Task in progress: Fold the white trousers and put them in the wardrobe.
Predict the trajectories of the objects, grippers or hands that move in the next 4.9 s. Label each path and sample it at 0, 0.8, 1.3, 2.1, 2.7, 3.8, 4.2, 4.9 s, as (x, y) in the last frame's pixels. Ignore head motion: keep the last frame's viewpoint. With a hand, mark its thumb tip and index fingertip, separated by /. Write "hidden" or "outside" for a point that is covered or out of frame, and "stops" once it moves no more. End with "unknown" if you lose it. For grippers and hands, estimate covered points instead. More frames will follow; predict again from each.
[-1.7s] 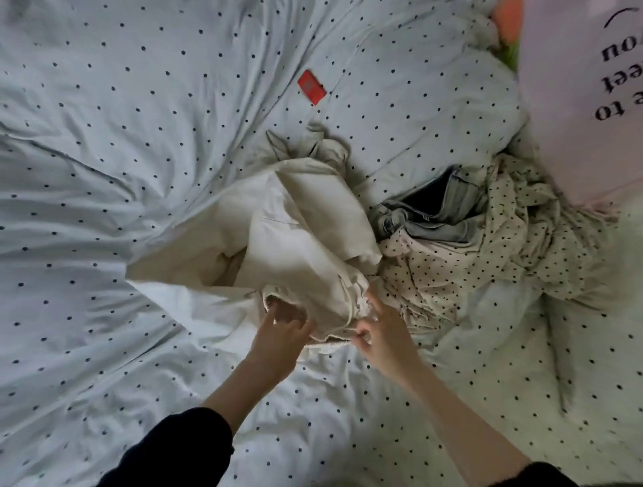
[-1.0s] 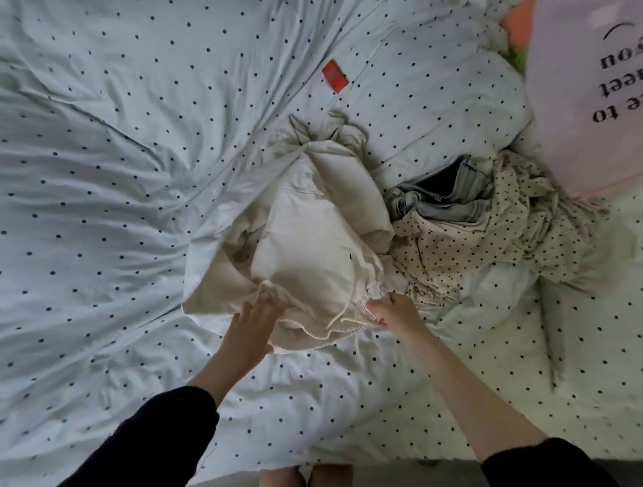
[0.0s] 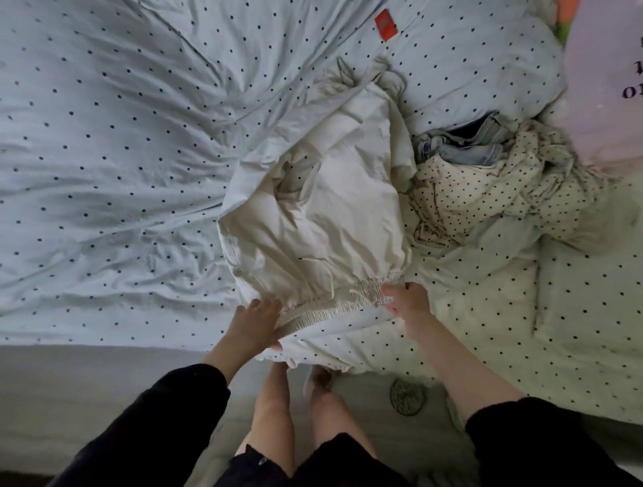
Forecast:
white trousers: (320, 206) (303, 75) hidden hidden hidden hidden (216, 121) hidden
left hand: (280, 338)/(275, 302) outside unknown
right hand: (378, 287)/(387, 292) outside unknown

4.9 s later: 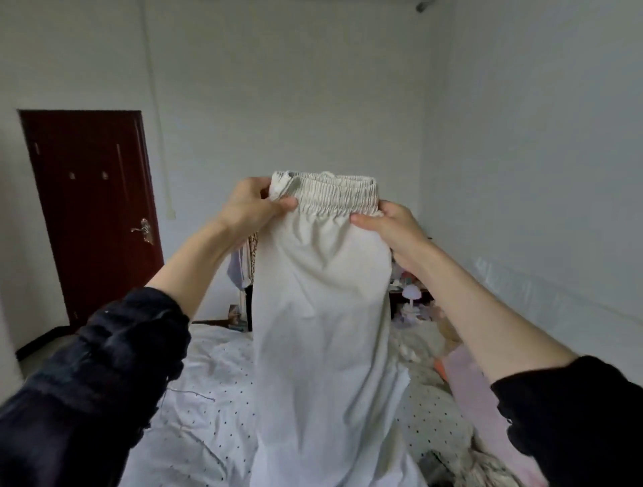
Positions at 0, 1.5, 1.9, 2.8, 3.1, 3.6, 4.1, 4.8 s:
white trousers: (323, 336) (319, 389) outside (228, 483) (228, 483) outside outside outside
left hand: (299, 203)/(292, 199) (273, 335)/(275, 323) (261, 476)/(262, 465) outside outside outside outside outside
right hand: (350, 221)/(351, 210) (343, 261)/(344, 260) (317, 383)/(321, 372) (263, 454)/(272, 448) outside outside outside outside

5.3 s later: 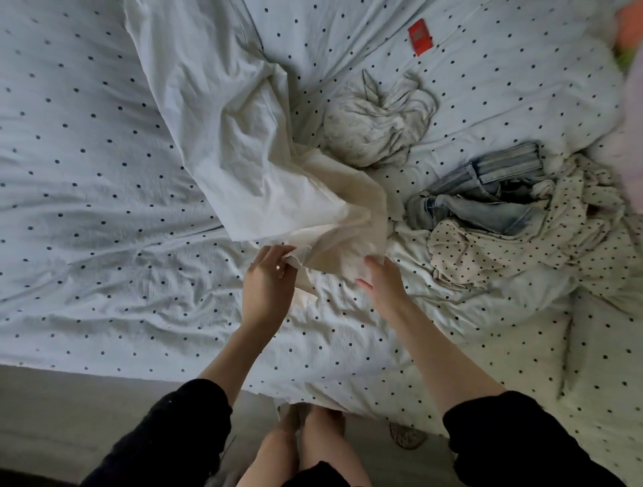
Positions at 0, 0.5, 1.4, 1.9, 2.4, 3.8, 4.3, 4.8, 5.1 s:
white trousers: (251, 146) (294, 263) (365, 261) (379, 280) (357, 254) (285, 184) (294, 193) (303, 200) (307, 204)
left hand: (289, 260)/(293, 252) (449, 370)/(449, 356) (369, 426)/(407, 381) (395, 390)/(431, 365) (412, 354)/(405, 362) (288, 268)/(270, 259) (353, 352)/(344, 306) (349, 319)/(345, 282) (327, 346)/(337, 326)
right hand: (365, 263)/(360, 257) (462, 396)/(450, 384) (484, 379)/(473, 374) (477, 376)/(473, 372) (492, 308)/(485, 315) (358, 291)/(362, 273) (404, 277)/(396, 256) (402, 279)/(384, 243) (418, 285)/(406, 277)

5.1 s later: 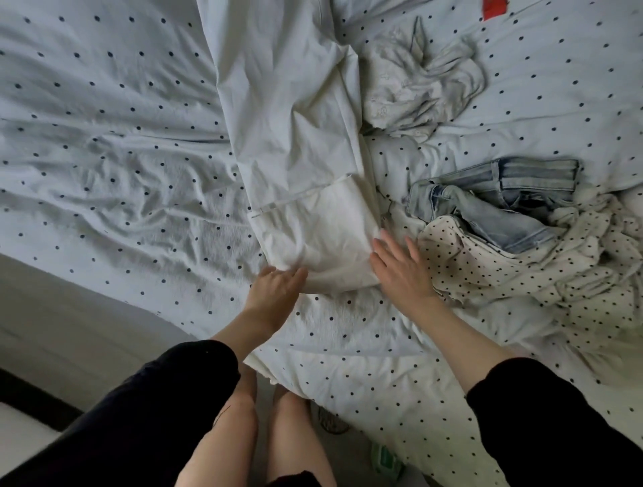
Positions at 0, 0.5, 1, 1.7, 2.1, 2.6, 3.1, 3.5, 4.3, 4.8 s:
white trousers: (296, 136) (294, 256) (289, 235) (291, 179) (291, 173) (289, 224) (290, 161) (290, 160) (292, 170) (291, 173)
left hand: (272, 307)/(291, 289) (244, 424)/(237, 431) (224, 289)/(224, 282) (247, 352)/(265, 288) (243, 297)/(264, 280) (231, 316)/(234, 313) (221, 103)/(217, 98) (275, 162)/(278, 136) (281, 166)/(295, 113) (288, 161)/(305, 111)
right hand: (393, 275)/(383, 264) (358, 421)/(368, 420) (362, 307)/(379, 299) (349, 317)/(335, 268) (351, 276)/(337, 245) (350, 314)/(353, 316) (350, 92)/(362, 79) (295, 194)/(302, 171) (298, 225)/(310, 179) (317, 206)/(311, 185)

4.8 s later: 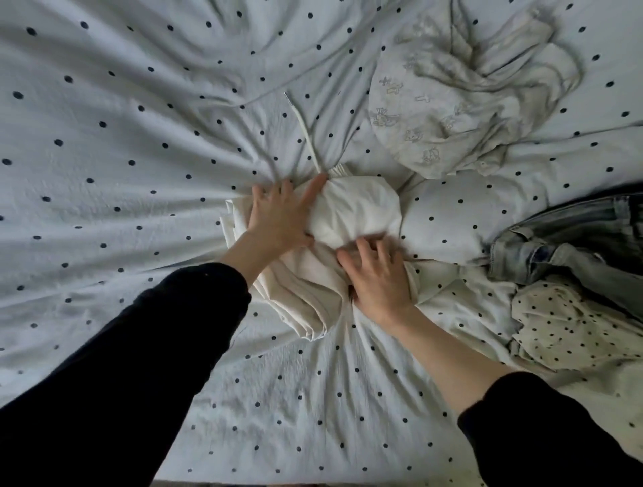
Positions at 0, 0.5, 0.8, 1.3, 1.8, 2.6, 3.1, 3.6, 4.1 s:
white trousers: (321, 251) (301, 306) outside hidden hidden hidden hidden hidden hidden
left hand: (314, 236)/(320, 168) (295, 284)/(269, 214) (75, 474)/outside unknown
right hand: (364, 282)/(350, 257) (352, 302)/(334, 297) outside/(151, 447) unknown

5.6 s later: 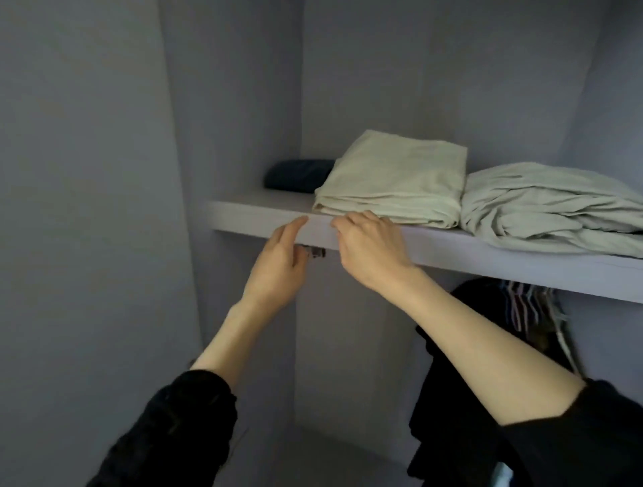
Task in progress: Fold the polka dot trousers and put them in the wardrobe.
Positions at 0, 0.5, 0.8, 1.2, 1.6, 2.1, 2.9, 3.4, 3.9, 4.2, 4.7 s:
left hand: (299, 247)/(304, 215) outside unknown
right hand: (346, 233)/(336, 220) outside unknown

